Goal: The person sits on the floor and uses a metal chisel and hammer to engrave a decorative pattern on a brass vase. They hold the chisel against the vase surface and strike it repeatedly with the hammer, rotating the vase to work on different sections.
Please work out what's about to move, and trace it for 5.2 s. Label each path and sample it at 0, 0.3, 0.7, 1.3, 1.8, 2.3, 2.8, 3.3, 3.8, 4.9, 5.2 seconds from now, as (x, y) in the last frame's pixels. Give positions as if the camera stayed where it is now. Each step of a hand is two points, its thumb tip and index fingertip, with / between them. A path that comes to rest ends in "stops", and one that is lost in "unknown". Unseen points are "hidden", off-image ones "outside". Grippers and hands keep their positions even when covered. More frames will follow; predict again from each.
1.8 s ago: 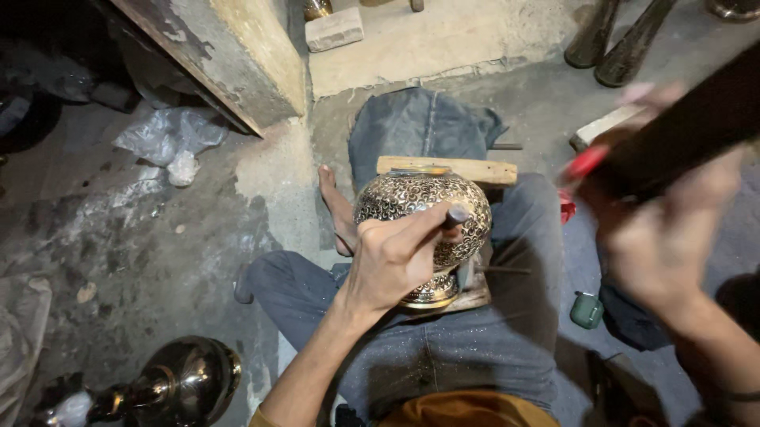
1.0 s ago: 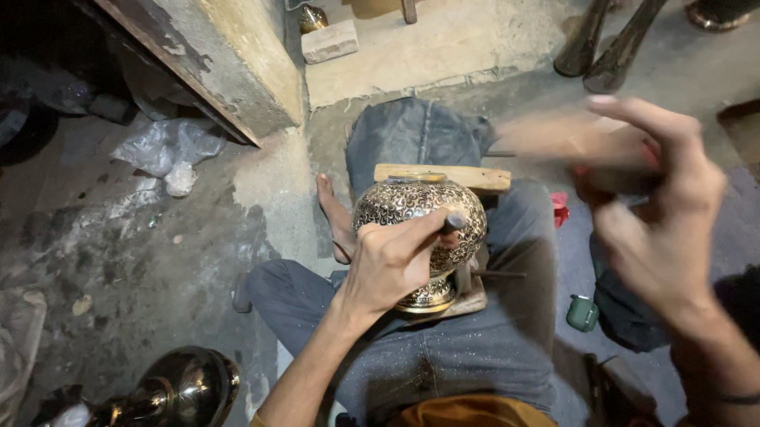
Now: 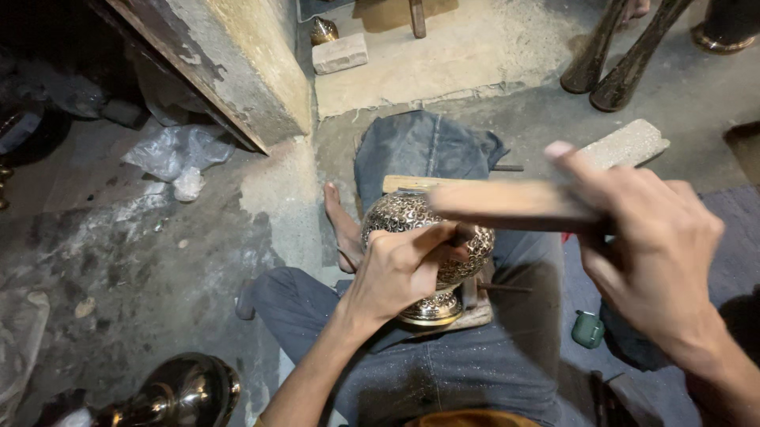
wooden mallet stick: (528, 205) (544, 193) (595, 246) (598, 245) (523, 241) (663, 225) (663, 215) (536, 240) (553, 264) (625, 186) (622, 190)
metal chisel: (460, 235) (459, 241) (432, 239) (488, 250) (489, 251) (489, 252) (485, 250) (471, 250) (484, 256) (482, 233) (480, 233)
left hand: (439, 250)/(455, 239) (440, 254)/(459, 238) (424, 246)/(445, 232) (461, 265)/(485, 234) (468, 268)/(490, 245) (451, 267)/(470, 247) (452, 257)/(486, 247) (461, 265)/(488, 241) (434, 264)/(488, 244) (447, 247)/(476, 227) (446, 251)/(475, 230)
right hand: (565, 224)/(553, 162) (570, 226)/(555, 165) (544, 255)/(563, 228) (572, 263)/(566, 238) (567, 254)/(563, 211) (554, 226)/(583, 215) (560, 229)/(585, 220) (571, 251)/(571, 227) (573, 290)/(569, 244) (565, 199)/(615, 124) (564, 209)/(603, 143)

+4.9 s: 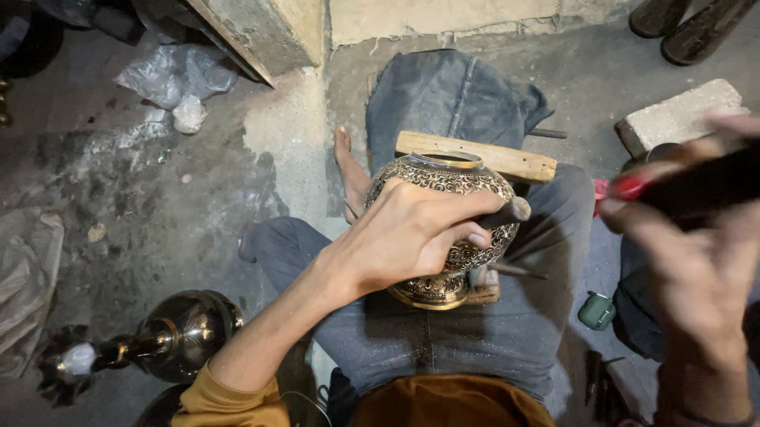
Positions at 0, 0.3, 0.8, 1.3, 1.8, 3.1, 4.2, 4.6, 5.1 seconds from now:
wooden mallet stick: (701, 186) (691, 187) (547, 202) (564, 201) (688, 150) (620, 182) (520, 195) (588, 220) (627, 201)
metal chisel: (503, 215) (502, 215) (502, 213) (502, 211) (502, 209) (506, 214) (488, 210) (480, 208) (482, 212)
left hand: (460, 226)/(497, 207) (458, 231)/(495, 212) (470, 234)/(500, 203) (472, 231)/(494, 213) (477, 228)/(495, 200) (472, 235)/(497, 208) (460, 229)/(494, 204) (457, 216)/(486, 198) (468, 225)/(485, 197)
right hand: (615, 191)/(710, 100) (608, 198)/(684, 123) (590, 220)/(587, 172) (599, 229)/(595, 180) (587, 177)/(620, 129) (563, 201)/(586, 159) (572, 224)/(564, 153) (598, 247)/(608, 201) (574, 241)/(593, 212)

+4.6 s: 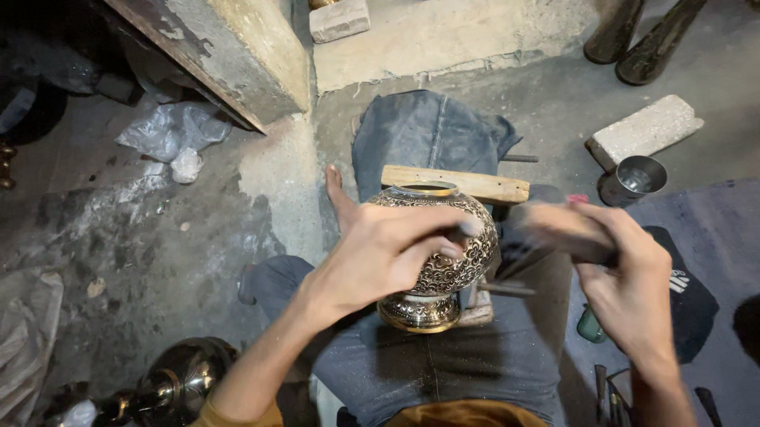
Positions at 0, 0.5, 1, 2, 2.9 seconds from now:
wooden mallet stick: (568, 232) (603, 212) (518, 203) (513, 208) (506, 210)
left hand: (441, 239)/(465, 221) (453, 247)/(465, 219) (440, 244)/(454, 224) (445, 247)/(463, 233) (442, 256)/(465, 240)
right hand: (581, 257)/(583, 214) (561, 255)/(575, 225) (596, 218)/(575, 155) (595, 220)/(560, 163) (571, 219)/(554, 165)

